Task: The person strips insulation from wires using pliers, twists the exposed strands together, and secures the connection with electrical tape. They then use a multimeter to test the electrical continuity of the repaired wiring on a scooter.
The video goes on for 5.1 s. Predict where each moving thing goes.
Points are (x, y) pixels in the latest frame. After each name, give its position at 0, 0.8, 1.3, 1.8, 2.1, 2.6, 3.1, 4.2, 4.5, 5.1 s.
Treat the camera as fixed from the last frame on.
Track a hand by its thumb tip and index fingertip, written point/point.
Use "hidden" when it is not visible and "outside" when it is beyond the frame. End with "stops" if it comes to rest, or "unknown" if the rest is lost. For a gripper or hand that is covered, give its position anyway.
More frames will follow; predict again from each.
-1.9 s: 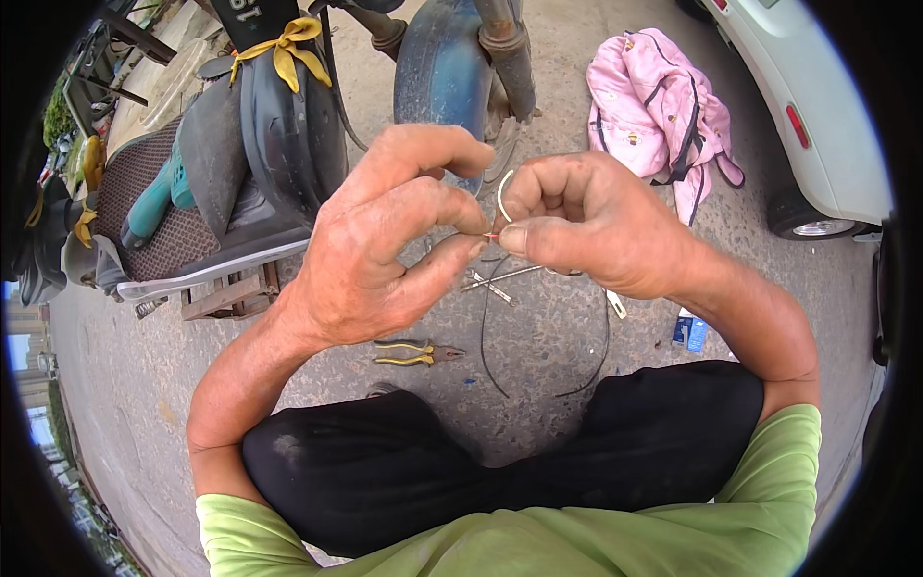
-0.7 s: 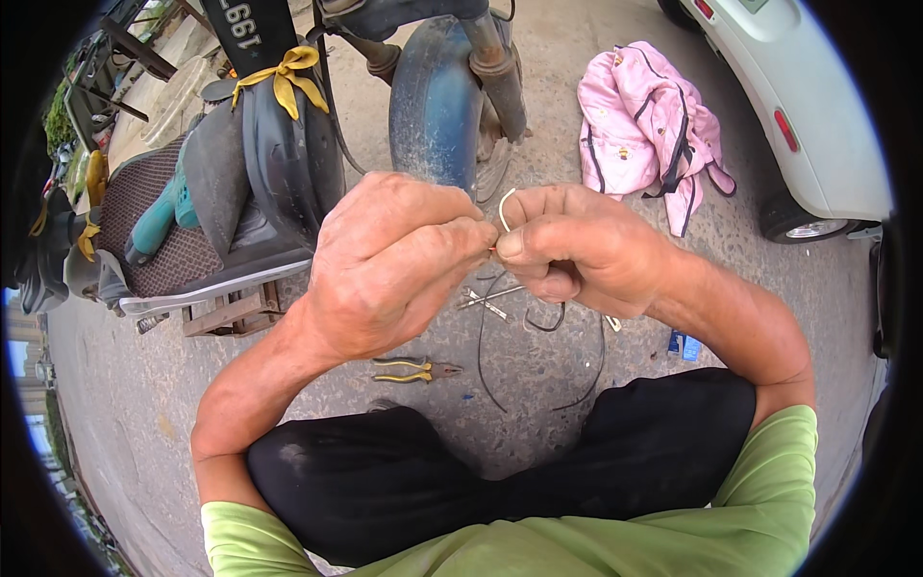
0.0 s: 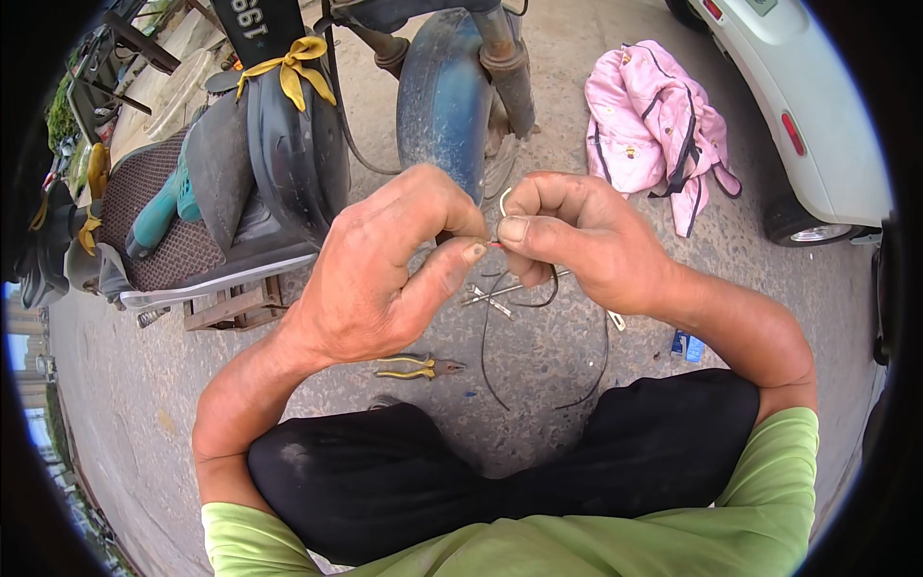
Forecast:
black cable with red and white wires: (498, 244) (490, 257) (499, 240) (495, 265) (490, 264) (495, 252) (490, 258) (492, 253) (493, 259) (491, 248)
left hand: (466, 253)/(466, 237) (472, 248)/(460, 274) (452, 242)/(447, 192) (464, 269)/(462, 258) (465, 245)/(453, 275) (451, 247)/(454, 210) (468, 262)/(451, 258) (466, 258)/(451, 254) (444, 235)/(442, 235) (464, 267)/(454, 251)
right hand: (507, 232)/(513, 250) (498, 266)/(504, 261) (507, 251)/(507, 248) (503, 269)/(507, 271) (503, 275)/(518, 269) (504, 262)/(507, 259) (496, 268)/(504, 268) (504, 250)/(493, 254) (502, 252)/(494, 261) (499, 250)/(499, 251)

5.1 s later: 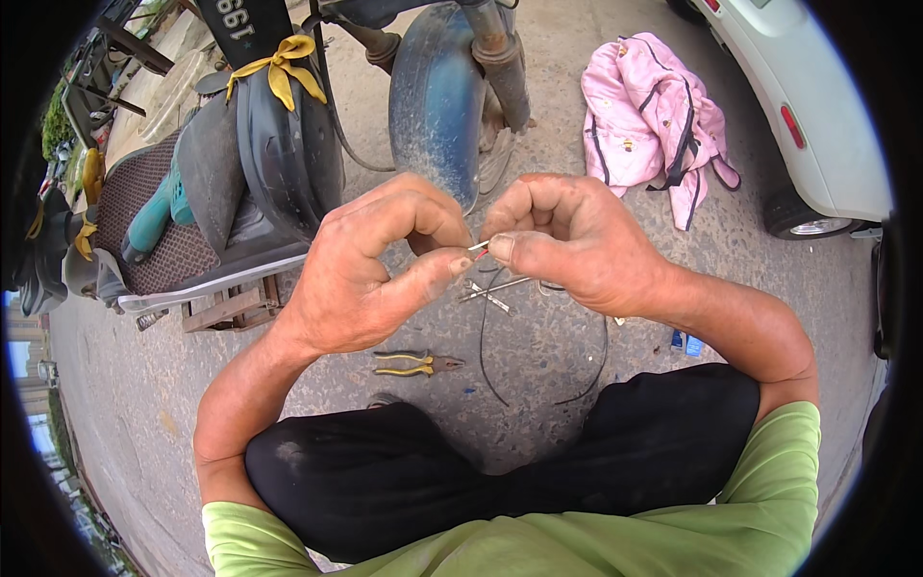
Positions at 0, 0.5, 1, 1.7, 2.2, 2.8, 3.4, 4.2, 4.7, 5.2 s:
yellow-handled pliers: (424, 364) (424, 364) (427, 363) (435, 218) (481, 225) (465, 225) (471, 225) (463, 224) (420, 315) (428, 364)
black cable with red and white wires: (485, 247) (501, 233) (506, 231) (518, 193) (524, 190) (501, 198) (507, 204) (517, 200) (526, 203) (577, 237)
left hand: (458, 266)/(447, 251) (417, 272)/(417, 256) (415, 389)/(419, 357) (420, 310)/(435, 274) (476, 322)/(485, 266) (465, 305)/(455, 259) (468, 309)/(454, 286) (448, 308)/(448, 290) (410, 349)/(405, 336) (397, 336)/(396, 323)
right hand: (493, 249)/(493, 249) (508, 237)/(504, 233) (508, 235)/(504, 224) (529, 198)/(527, 186) (538, 193)/(533, 190) (513, 203)/(513, 209) (520, 194)/(527, 205) (527, 194)/(539, 200) (534, 197)/(529, 189) (531, 165)/(525, 161)

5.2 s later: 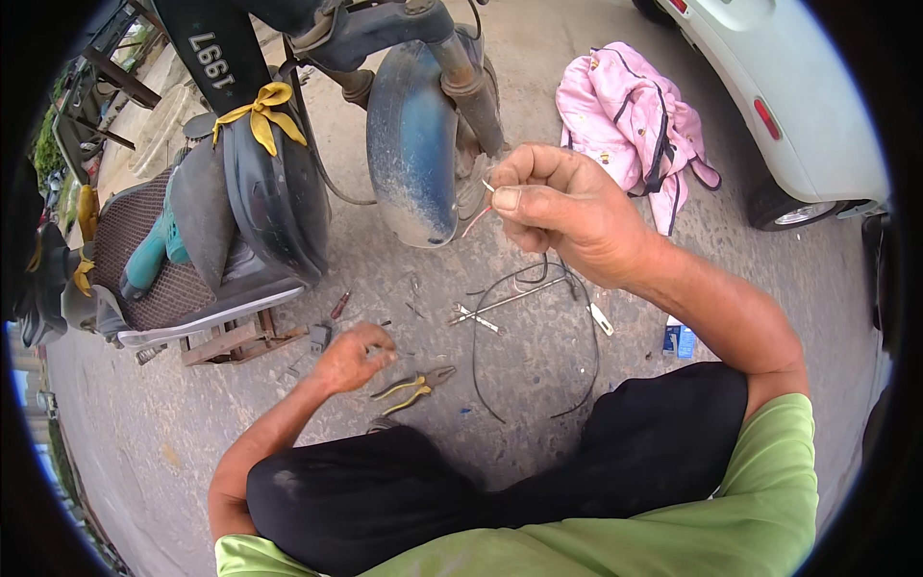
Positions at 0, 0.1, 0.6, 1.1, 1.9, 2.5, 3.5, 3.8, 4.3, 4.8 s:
black cable with red and white wires: (545, 260) (539, 259) (550, 220) (515, 270) (548, 290) (541, 279) (532, 283) (535, 281) (558, 280) (544, 271)
left hand: (391, 362)/(389, 350) (396, 317)/(395, 304) (467, 278)/(468, 281) (454, 269)/(457, 259) (456, 236)/(456, 224) (453, 226)/(451, 227) (459, 242)/(454, 238) (447, 242)/(439, 237) (394, 397)/(386, 373) (408, 411)/(404, 389)
right hand: (497, 197)/(493, 192) (510, 176)/(502, 179) (652, 78)/(639, 85) (589, 194)/(593, 164) (496, 234)/(484, 242) (503, 217)/(491, 225) (499, 232)/(492, 247) (498, 225)/(491, 245) (512, 193)/(508, 207) (507, 183)/(502, 193)

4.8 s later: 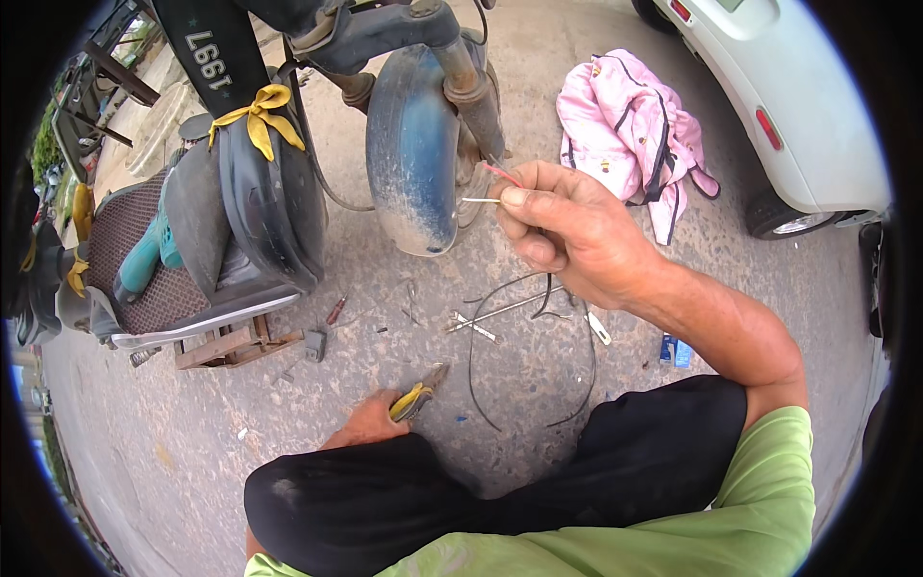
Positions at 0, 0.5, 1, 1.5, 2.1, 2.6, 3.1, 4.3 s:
yellow-handled pliers: (417, 395) (451, 243) (462, 232) (457, 236) (456, 232) (459, 239) (466, 239) (452, 179)
black cable with red and white wires: (549, 286) (579, 246) (585, 244) (558, 247) (556, 258) (563, 274) (551, 279) (487, 342)
left hand: (404, 417)/(401, 395) (441, 337)/(457, 308) (462, 310)/(472, 292) (461, 316)/(467, 296) (471, 308)/(444, 294) (471, 318)/(447, 299) (474, 335)/(463, 306) (473, 291)/(465, 237)
right hand: (513, 194)/(507, 204) (555, 158)/(538, 147) (557, 165)/(545, 153) (514, 186)/(509, 171) (511, 186)/(511, 189) (516, 192)/(524, 203) (524, 194)/(541, 197) (495, 263)/(516, 254)

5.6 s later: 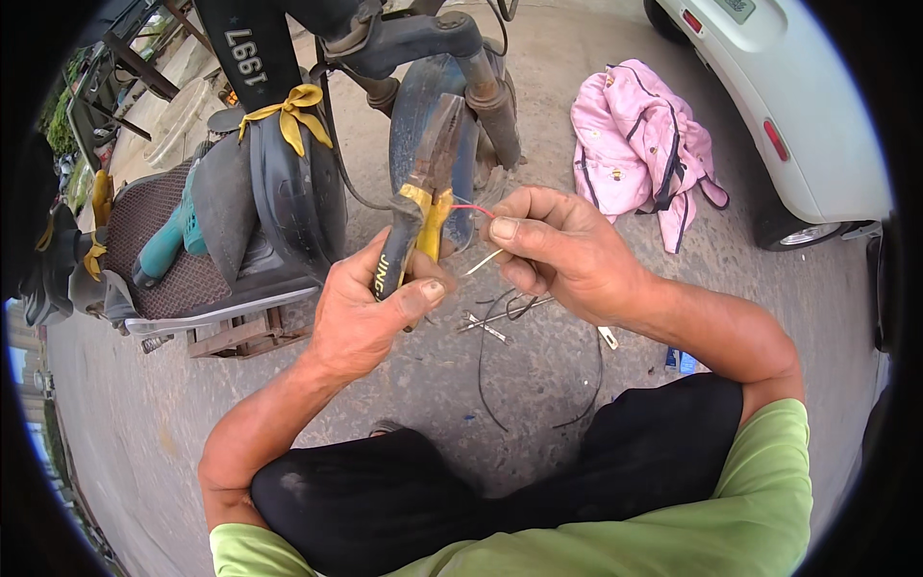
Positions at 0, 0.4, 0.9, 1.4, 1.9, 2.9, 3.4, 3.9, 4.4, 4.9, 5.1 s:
yellow-handled pliers: (423, 201) (409, 184) (418, 177) (434, 207) (446, 240) (456, 240) (464, 238) stops
black cable with red and white wires: (525, 306) (530, 291) (510, 313) (534, 309) (554, 272) (550, 285) (551, 284) (555, 293) (555, 295) (561, 294) (563, 295)
left hand: (437, 282)/(437, 259) (442, 276)/(438, 239) (443, 266)/(444, 243) (446, 294)/(447, 279) (455, 314)/(457, 279) (463, 311)/(452, 297) (468, 316)/(461, 305) (484, 327)/(475, 310) (477, 328)/(483, 314) (475, 330)/(484, 300) (475, 328)/(485, 292)
right hand: (499, 226)/(491, 233) (497, 215)/(488, 222) (488, 257)/(483, 263) (499, 230)/(490, 232) (543, 165)/(532, 168) (510, 204)/(512, 222) (512, 203)/(522, 223) (517, 203)/(526, 216) stops

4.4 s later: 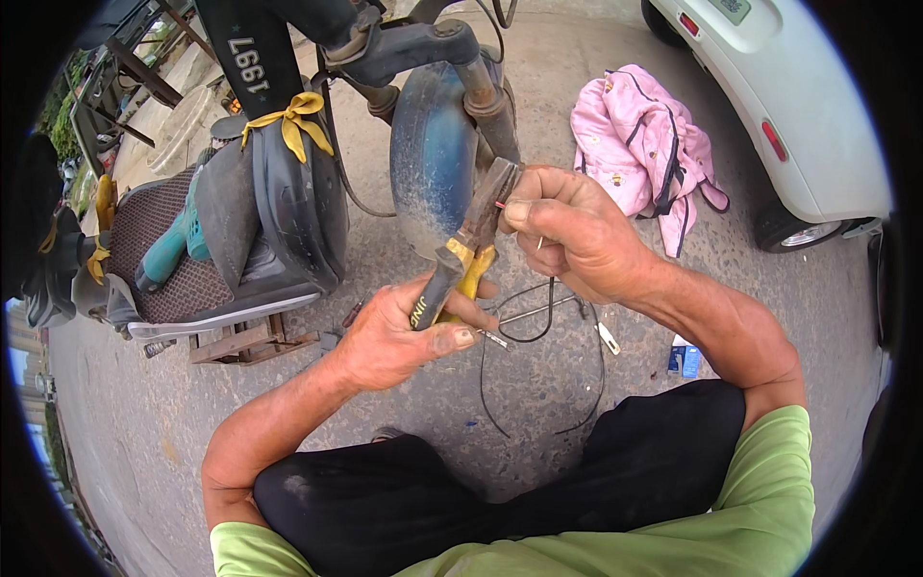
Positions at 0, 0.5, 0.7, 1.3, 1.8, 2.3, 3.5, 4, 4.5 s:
yellow-handled pliers: (464, 252) (461, 251) (461, 250) (459, 252) (453, 255) (385, 194) (405, 191) (412, 186) (400, 196)
black cable with red and white wires: (551, 301) (557, 301) (559, 302) (557, 305) (572, 320) (554, 330) (529, 332) stops
left hand: (474, 335)/(481, 321) (471, 337)/(481, 307) (472, 335)/(482, 299) (468, 333)/(474, 319) (429, 335)/(467, 319) (421, 291)/(436, 253) (436, 283)/(448, 250) (451, 292)/(455, 273) (441, 305)/(443, 285)
right hand: (513, 212)/(520, 222) (512, 216)/(517, 223) (513, 214)/(518, 222) (512, 216)/(507, 229) (559, 257)/(541, 265) (526, 258)/(509, 275) (486, 290)/(483, 293) (481, 286)/(479, 293) (484, 275)/(481, 286)

